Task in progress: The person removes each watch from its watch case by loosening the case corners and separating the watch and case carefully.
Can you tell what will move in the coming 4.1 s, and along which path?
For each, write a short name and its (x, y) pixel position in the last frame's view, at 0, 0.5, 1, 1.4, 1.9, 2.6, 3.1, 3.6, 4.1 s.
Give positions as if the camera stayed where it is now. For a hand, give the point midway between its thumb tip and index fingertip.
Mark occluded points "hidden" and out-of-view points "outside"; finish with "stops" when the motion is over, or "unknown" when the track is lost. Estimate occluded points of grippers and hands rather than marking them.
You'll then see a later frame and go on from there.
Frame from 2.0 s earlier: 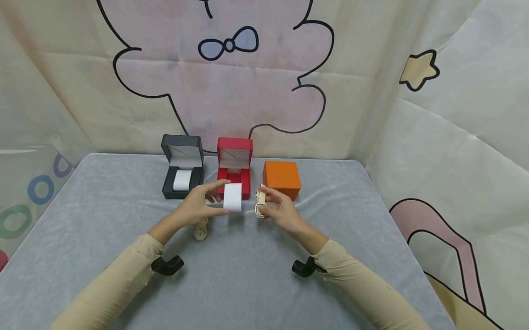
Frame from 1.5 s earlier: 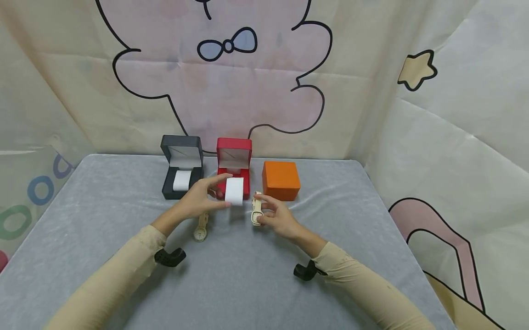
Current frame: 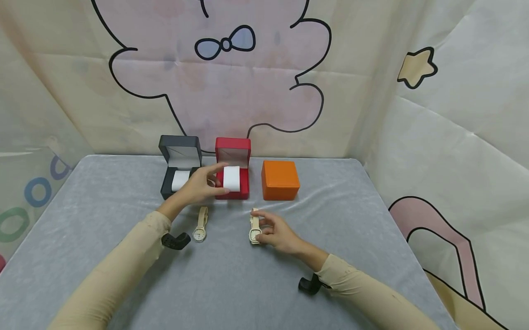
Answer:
right hand: (257, 228) (257, 231) (257, 233) (256, 233) (256, 232) (256, 232) (256, 227) (263, 217) (266, 215)

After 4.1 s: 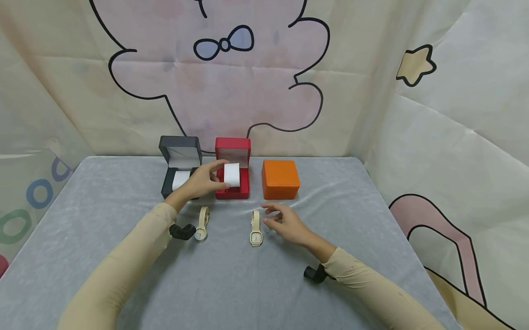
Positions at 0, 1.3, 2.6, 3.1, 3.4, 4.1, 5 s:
left hand: (232, 173) (232, 175) (233, 178) (232, 179) (232, 178) (229, 175) (252, 180)
right hand: (266, 214) (275, 210) (276, 211) (276, 210) (277, 210) (285, 205) (303, 200)

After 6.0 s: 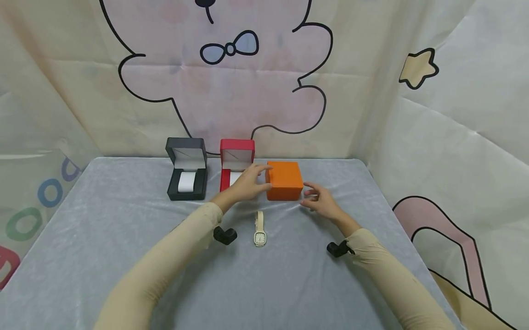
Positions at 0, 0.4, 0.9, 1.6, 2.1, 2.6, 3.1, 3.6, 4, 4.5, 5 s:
left hand: (277, 176) (281, 172) (281, 174) (282, 178) (282, 177) (282, 175) (283, 170) (283, 166) (282, 161) (281, 152) (273, 146)

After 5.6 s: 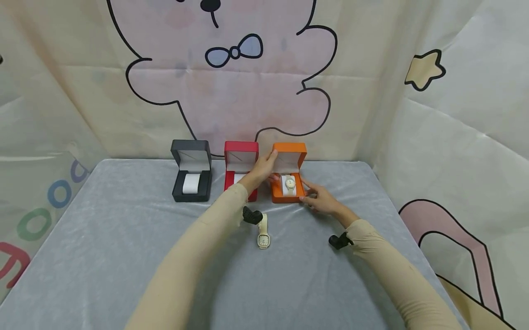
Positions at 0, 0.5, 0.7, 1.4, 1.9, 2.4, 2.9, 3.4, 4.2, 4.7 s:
left hand: (279, 148) (279, 156) (279, 158) (280, 165) (289, 176) (292, 181) (292, 183) stops

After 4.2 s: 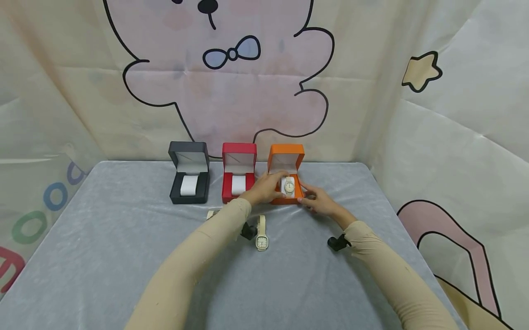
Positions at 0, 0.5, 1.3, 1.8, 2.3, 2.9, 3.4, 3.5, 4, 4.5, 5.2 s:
cream round-faced watch: (289, 187) (290, 188) (291, 185) (290, 175) (290, 175) (287, 180) (282, 184) (282, 184) (281, 188) (277, 190) (274, 197)
white watch cushion: (287, 187) (288, 187) (288, 185) (286, 178) (287, 179) (285, 183) (281, 188) (280, 188) (280, 191) (276, 194) (272, 201)
left hand: (292, 186) (293, 186) (293, 180) (291, 171) (291, 173) (287, 179) (282, 184) (282, 184) (282, 186) (276, 189) (273, 197)
right hand: (303, 191) (303, 190) (302, 190) (302, 190) (302, 189) (302, 190) (303, 191) (304, 191) (307, 189) (307, 189) (289, 195)

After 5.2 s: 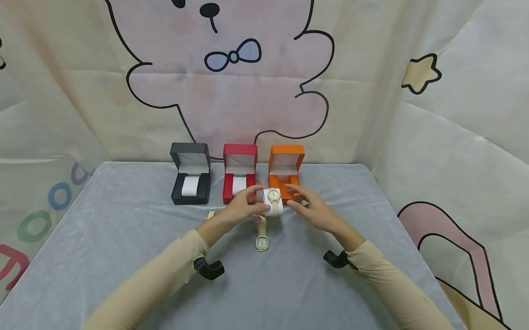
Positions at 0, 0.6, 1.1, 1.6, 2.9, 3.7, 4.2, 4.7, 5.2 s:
right hand: (289, 196) (275, 206) (271, 210) (272, 211) (270, 207) (271, 205) (271, 199) stops

